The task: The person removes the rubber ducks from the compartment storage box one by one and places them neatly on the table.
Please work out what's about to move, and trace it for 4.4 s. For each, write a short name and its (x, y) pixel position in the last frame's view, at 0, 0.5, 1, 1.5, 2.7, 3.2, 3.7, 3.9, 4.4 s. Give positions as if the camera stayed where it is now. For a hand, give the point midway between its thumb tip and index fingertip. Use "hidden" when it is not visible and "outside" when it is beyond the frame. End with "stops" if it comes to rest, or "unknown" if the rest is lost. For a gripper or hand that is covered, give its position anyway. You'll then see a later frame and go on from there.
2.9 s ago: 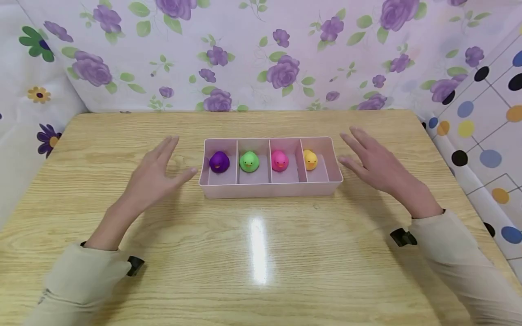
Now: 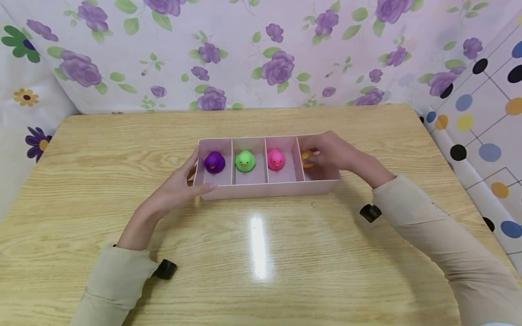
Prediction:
yellow rubber duck: (308, 158) (307, 156) (308, 154) (310, 149) (323, 136) (333, 132) (336, 134) (337, 136) (337, 142)
right hand: (299, 161) (300, 153) (302, 150) (307, 148) (318, 131) (328, 126) (332, 128) (333, 131) (332, 138)

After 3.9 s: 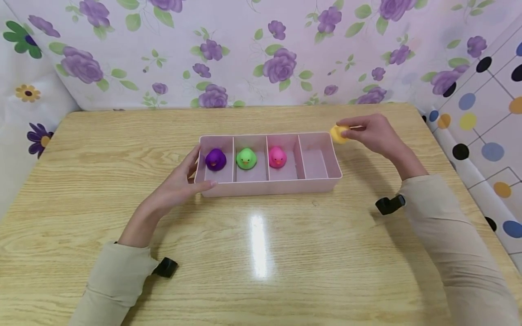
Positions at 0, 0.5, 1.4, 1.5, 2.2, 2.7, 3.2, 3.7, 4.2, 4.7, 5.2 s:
right hand: (335, 130) (334, 136) (330, 138) (330, 138) (335, 127) (332, 124) (320, 128) (303, 137) (287, 142) (277, 148) (270, 155)

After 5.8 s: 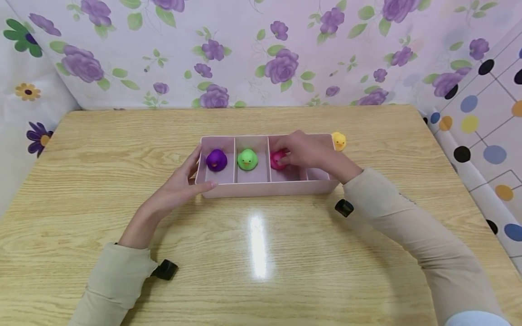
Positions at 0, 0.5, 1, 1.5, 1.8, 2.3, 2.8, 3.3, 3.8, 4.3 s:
pink rubber duck: (278, 160) (278, 161) (279, 159) (281, 154) (283, 151) (287, 145) (294, 138) (304, 132) (313, 127) (324, 124)
right hand: (272, 161) (272, 161) (271, 159) (274, 151) (277, 147) (283, 142) (290, 136) (300, 128) (310, 124) (321, 122)

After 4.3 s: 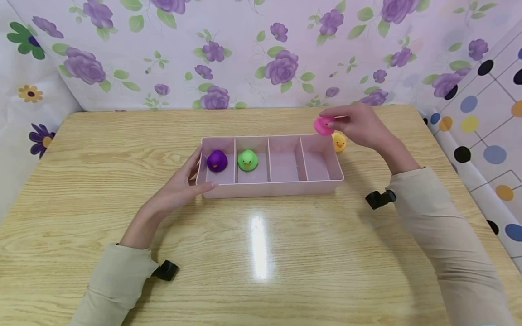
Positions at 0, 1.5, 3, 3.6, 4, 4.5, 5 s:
pink rubber duck: (324, 125) (355, 132) (358, 144) stops
right hand: (321, 122) (350, 128) (354, 142) (353, 142) (354, 136) (350, 127) (341, 126)

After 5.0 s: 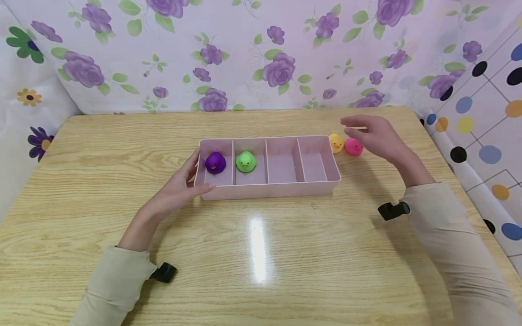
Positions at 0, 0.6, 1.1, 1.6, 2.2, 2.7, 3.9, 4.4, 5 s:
right hand: (338, 127) (323, 131) (310, 133) (295, 135) (277, 141) (263, 144) (238, 152) (237, 158) (239, 164)

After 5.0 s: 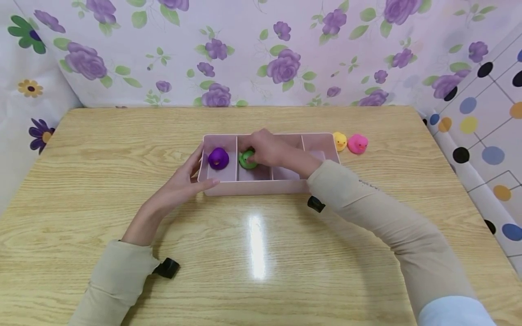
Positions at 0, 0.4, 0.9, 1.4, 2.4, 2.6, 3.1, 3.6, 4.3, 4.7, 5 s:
green rubber duck: (248, 159) (248, 160) (248, 159) (248, 159) (256, 152) (260, 151) (271, 147) (284, 144) (306, 137) (317, 134) (327, 131)
right hand: (243, 161) (243, 162) (241, 159) (241, 158) (248, 150) (254, 147) (265, 144) (280, 141) (301, 134) (314, 131) (322, 128)

